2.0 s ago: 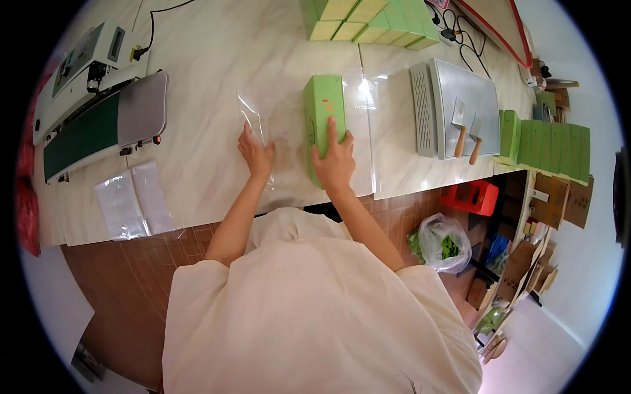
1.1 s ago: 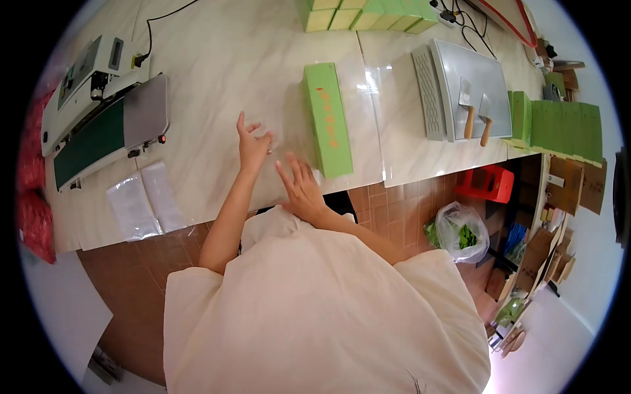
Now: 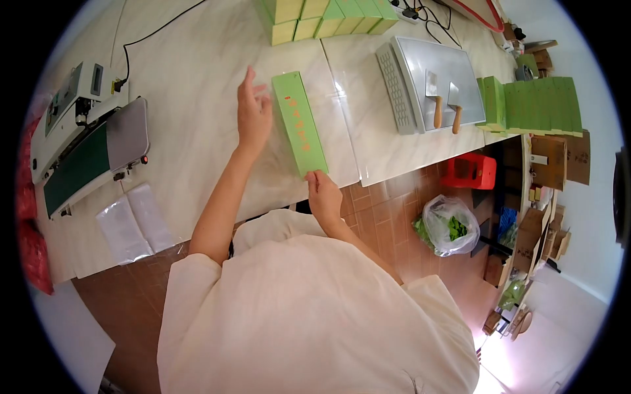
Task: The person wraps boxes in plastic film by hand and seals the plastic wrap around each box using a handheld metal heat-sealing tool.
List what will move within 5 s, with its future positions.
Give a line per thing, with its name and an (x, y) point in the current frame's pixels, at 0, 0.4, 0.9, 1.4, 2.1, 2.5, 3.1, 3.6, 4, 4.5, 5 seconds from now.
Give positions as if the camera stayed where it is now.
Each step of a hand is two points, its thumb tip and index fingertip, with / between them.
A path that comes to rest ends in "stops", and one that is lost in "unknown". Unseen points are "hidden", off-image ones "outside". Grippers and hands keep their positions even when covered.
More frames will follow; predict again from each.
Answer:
long green carton box: (300, 123) (300, 124) (300, 126) (301, 119) (389, 67) (304, 123) (316, 152) (317, 148) (314, 145) (307, 130) (307, 129)
clear plastic film sheet: (286, 134) (288, 132) (297, 134) (297, 134) (297, 134) (297, 134) (299, 126) (304, 115) (309, 121) (309, 124) (313, 130)
left hand: (269, 101)/(252, 70) (275, 72)/(254, 56) (290, 105)/(260, 97) (275, 119)/(268, 118) (289, 144)/(291, 141) (330, 172)/(331, 163) (282, 103)/(277, 84) (295, 109)/(291, 104) (296, 112)/(300, 107) (298, 121)/(305, 109) (311, 137)/(313, 119)
right hand: (308, 173)/(310, 180) (313, 172)/(321, 183) (321, 175)/(333, 175) (288, 141)/(297, 109) (396, 81)/(412, 48) (327, 122)/(297, 112) (332, 154)/(307, 149) (328, 153)/(307, 148) (327, 150)/(305, 141) (323, 134)/(305, 122) (354, 116)/(369, 95)

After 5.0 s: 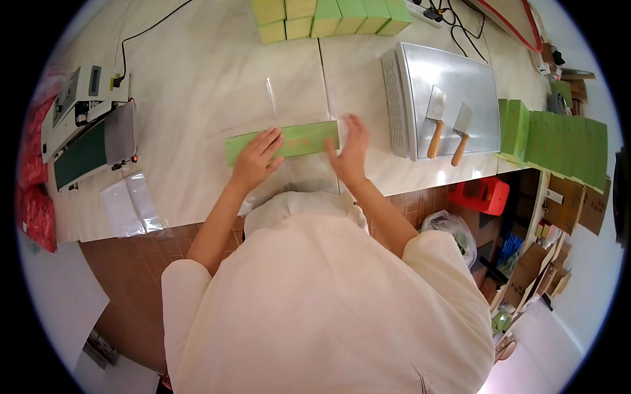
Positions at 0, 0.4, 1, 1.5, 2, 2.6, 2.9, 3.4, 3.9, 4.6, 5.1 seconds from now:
left hand: (278, 155)/(282, 138) (278, 158)/(281, 136) (280, 163)/(284, 140) (275, 167)/(275, 149) (271, 154)/(265, 151) (233, 162)/(227, 162) (234, 163)/(227, 161) (233, 156)/(227, 156) (232, 155)/(226, 154) stops
right hand: (328, 138)/(346, 115) (338, 129)/(338, 131) (339, 141)/(341, 139) (352, 149)/(352, 144) (303, 147)/(299, 138) (299, 144)/(299, 140) (325, 145)/(327, 141) (327, 142)/(331, 140) (328, 142)/(330, 140) (326, 141)/(327, 138) (280, 165)/(263, 151)

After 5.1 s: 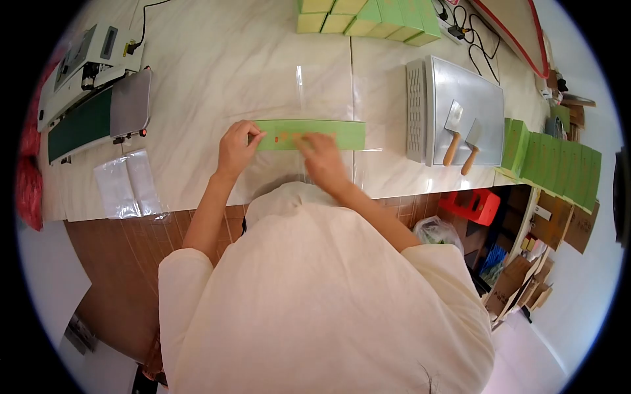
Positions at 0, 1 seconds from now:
left hand: (262, 134)/(255, 133) (270, 132)/(271, 117)
right hand: (309, 155)/(297, 139) (291, 146)/(280, 127)

